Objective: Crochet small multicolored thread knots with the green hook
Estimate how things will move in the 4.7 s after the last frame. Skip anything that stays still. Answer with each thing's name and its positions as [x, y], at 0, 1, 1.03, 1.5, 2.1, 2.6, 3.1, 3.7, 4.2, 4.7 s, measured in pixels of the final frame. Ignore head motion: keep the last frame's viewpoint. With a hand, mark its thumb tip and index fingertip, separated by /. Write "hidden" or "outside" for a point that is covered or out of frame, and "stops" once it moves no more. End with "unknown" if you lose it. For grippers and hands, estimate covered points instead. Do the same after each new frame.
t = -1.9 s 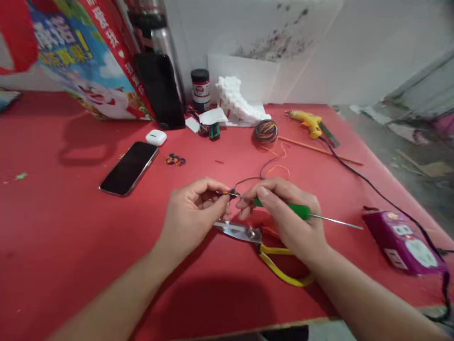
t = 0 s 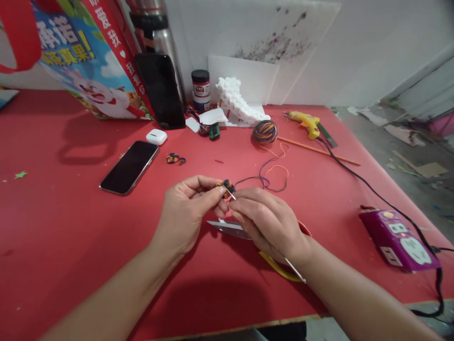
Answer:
green-handled crochet hook: [265, 237] [246, 231] [251, 231] [258, 222] [223, 238] [234, 249] [240, 251] [235, 239] [272, 225] [297, 204]
small multicolored crochet piece: [227, 188] [223, 185] [222, 184] [224, 183] [225, 187] [239, 201] [239, 201] [231, 188] [232, 185] [236, 192]
loose purple and orange thread: [263, 176] [263, 174] [263, 174] [264, 171] [270, 168] [253, 181] [262, 170] [265, 172] [261, 195] [274, 167]
left hand: [231, 189]/[223, 190] [230, 190]/[222, 186] [231, 191]/[223, 187] [233, 184]/[224, 193] [234, 188]/[224, 186] [247, 202]/[236, 203] [246, 202]/[238, 206] [237, 191]/[228, 190] [236, 188]/[232, 185] [240, 193]/[233, 189]
right hand: [237, 214]/[223, 215] [232, 214]/[219, 196] [234, 213]/[220, 193] [239, 203]/[226, 191] [232, 218]/[230, 164] [264, 193]/[251, 196] [251, 199]/[240, 196] [222, 235]/[235, 202] [242, 207]/[238, 184] [258, 194]/[253, 194]

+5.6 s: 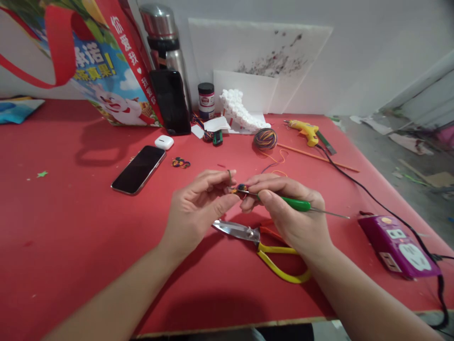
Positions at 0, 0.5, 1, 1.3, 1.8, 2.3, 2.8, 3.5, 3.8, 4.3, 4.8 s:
green-handled crochet hook: [292, 204] [273, 234] [267, 234] [265, 235] [265, 231] [263, 231] [262, 235] [261, 233] [262, 232] [266, 235] [253, 233]
small multicolored crochet piece: [238, 189] [236, 190] [236, 186] [234, 187] [233, 186] [234, 182] [232, 183] [229, 184] [229, 186] [230, 188] [234, 189]
loose purple and orange thread: [268, 170] [262, 178] stops
left hand: [239, 195]/[235, 176] [240, 194]/[229, 174] [233, 186]/[225, 172] [233, 188]/[228, 174] [230, 188]/[227, 173] [234, 188]/[228, 174] [233, 188]/[226, 169] [229, 189]/[224, 167] [230, 189]/[225, 169] [232, 191]/[227, 170] [236, 192]/[228, 169]
right hand: [258, 193]/[253, 194] [247, 215]/[234, 201] [244, 214]/[234, 204] [242, 215]/[227, 204] [240, 215]/[227, 203] [246, 212]/[230, 196] [242, 215]/[226, 202] [239, 217]/[222, 201] [241, 217]/[222, 205] [245, 220]/[227, 209] [236, 216]/[224, 206]

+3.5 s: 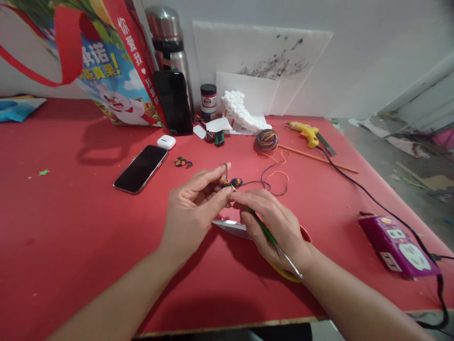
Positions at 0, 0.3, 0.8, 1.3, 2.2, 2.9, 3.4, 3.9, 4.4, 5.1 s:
green-handled crochet hook: [265, 230] [267, 230] [271, 233] [258, 231] [258, 233] [263, 228] [266, 231] [266, 233] [272, 236] [288, 238]
small multicolored crochet piece: [233, 183] [233, 184] [235, 186] [239, 187] [234, 186] [234, 189] [231, 187] [227, 187] [224, 187] [229, 201]
left hand: [233, 188]/[229, 166] [234, 188]/[230, 168] [236, 189]/[232, 169] [241, 190]/[233, 167] [237, 192]/[230, 166] [237, 192]/[232, 166] [232, 190]/[230, 162] [227, 189]/[230, 161] [226, 189]/[238, 163] [226, 202]/[253, 192]
right hand: [243, 215]/[227, 199] [245, 216]/[228, 202] [249, 218]/[232, 207] [240, 215]/[229, 204] [239, 215]/[227, 200] [243, 215]/[233, 194] [244, 216]/[233, 201] [244, 218]/[232, 204] [250, 219]/[237, 207] [256, 219]/[241, 219]

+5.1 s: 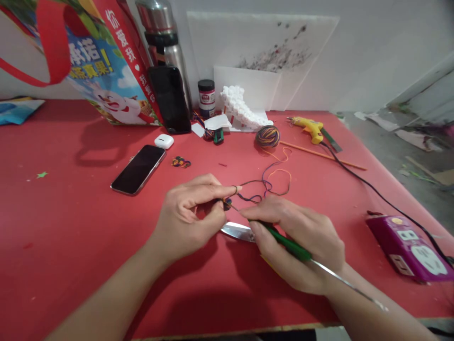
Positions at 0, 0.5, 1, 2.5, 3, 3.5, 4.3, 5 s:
green-handled crochet hook: [289, 245] [293, 246] [298, 246] [274, 187] [273, 190] [274, 190] [278, 198] [293, 224]
small multicolored crochet piece: [226, 204] [230, 208] [229, 209] [238, 205] [234, 204] [233, 199] stops
loose purple and orange thread: [265, 183] [265, 184] [264, 184] [267, 170] [267, 171] [269, 171] [267, 172] [262, 179]
left hand: [224, 204]/[251, 194] [228, 209]/[257, 202] [228, 209]/[253, 198] [241, 205]/[242, 188] [237, 201]/[241, 187] [240, 199]/[238, 186] [239, 197]/[235, 173] [237, 195]/[234, 175]
right hand: [254, 223]/[238, 224] [251, 225]/[238, 222] [253, 226]/[238, 225] [264, 179]/[254, 186] [263, 180]/[255, 186] [262, 182]/[253, 185] [258, 189]/[253, 193] [261, 217]/[247, 215]

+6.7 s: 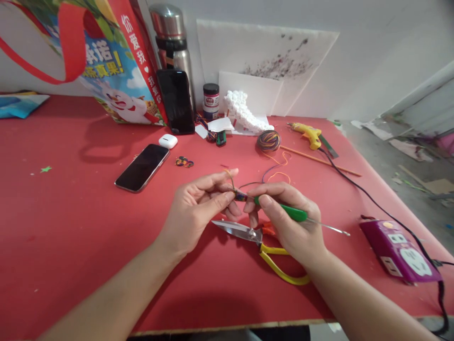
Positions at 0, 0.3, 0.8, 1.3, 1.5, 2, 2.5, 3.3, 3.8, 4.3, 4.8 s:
green-handled crochet hook: [285, 210] [282, 227] [279, 219] [252, 219] [223, 230] [191, 225] [192, 227] [199, 227] [202, 226] [200, 230] [204, 229]
small multicolored crochet piece: [239, 196] [238, 194] [239, 195] [230, 193] [220, 197] [205, 201] [204, 203] [212, 202] [208, 203] [206, 206] [206, 196]
loose purple and orange thread: [266, 177] [266, 181] [268, 177] [284, 164] [288, 159] [254, 168] [237, 171] [240, 155] [241, 163] [232, 170] [255, 163]
left hand: [240, 194]/[239, 174] [242, 193]/[241, 177] [242, 194]/[237, 176] [239, 188]/[233, 180] [229, 189]/[226, 183] [215, 194]/[215, 194] [214, 195]/[211, 197] [225, 189]/[216, 201] [225, 191]/[217, 199] [225, 194]/[216, 202] [215, 187]/[208, 197]
right hand: [259, 198]/[250, 197] [250, 210]/[242, 206] [252, 203]/[244, 198] [236, 209]/[227, 196] [232, 218]/[215, 205] [257, 189]/[250, 188] [238, 186]/[241, 191] [241, 166]/[243, 181] [237, 171]/[241, 187] [234, 182]/[235, 190] [204, 220]/[221, 224]

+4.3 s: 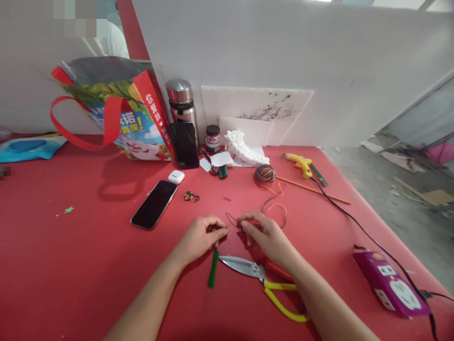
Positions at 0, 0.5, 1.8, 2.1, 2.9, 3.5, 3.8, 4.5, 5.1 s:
green-handled crochet hook: [214, 268] [217, 266] [219, 258] [232, 255] [222, 248] [211, 258] [217, 256] [222, 261] [222, 259]
small multicolored crochet piece: [217, 242] [217, 233] [218, 225] [218, 225] [218, 226] [217, 231] [219, 231] [231, 238] [231, 238]
small dark multicolored yarn ball: [214, 170] [214, 170] [214, 170] [214, 170] [214, 170] [225, 178] [231, 183] [239, 222] [236, 230]
loose purple and orange thread: [241, 223] [259, 218] stops
left hand: [233, 231]/[225, 238] [224, 225]/[217, 232] [219, 215]/[216, 222] [218, 211]/[214, 220] [224, 216]/[217, 224] [224, 221]/[217, 229] [223, 216]/[219, 228] [242, 227]/[235, 228] [236, 226]/[237, 225]
right hand: [241, 221]/[242, 225] [215, 254]/[231, 258] [220, 242]/[225, 246] [224, 238]/[226, 241] [217, 232]/[220, 240] [209, 178]/[210, 172] [228, 187]/[222, 178] [240, 233]/[235, 211] [237, 242]/[225, 207]

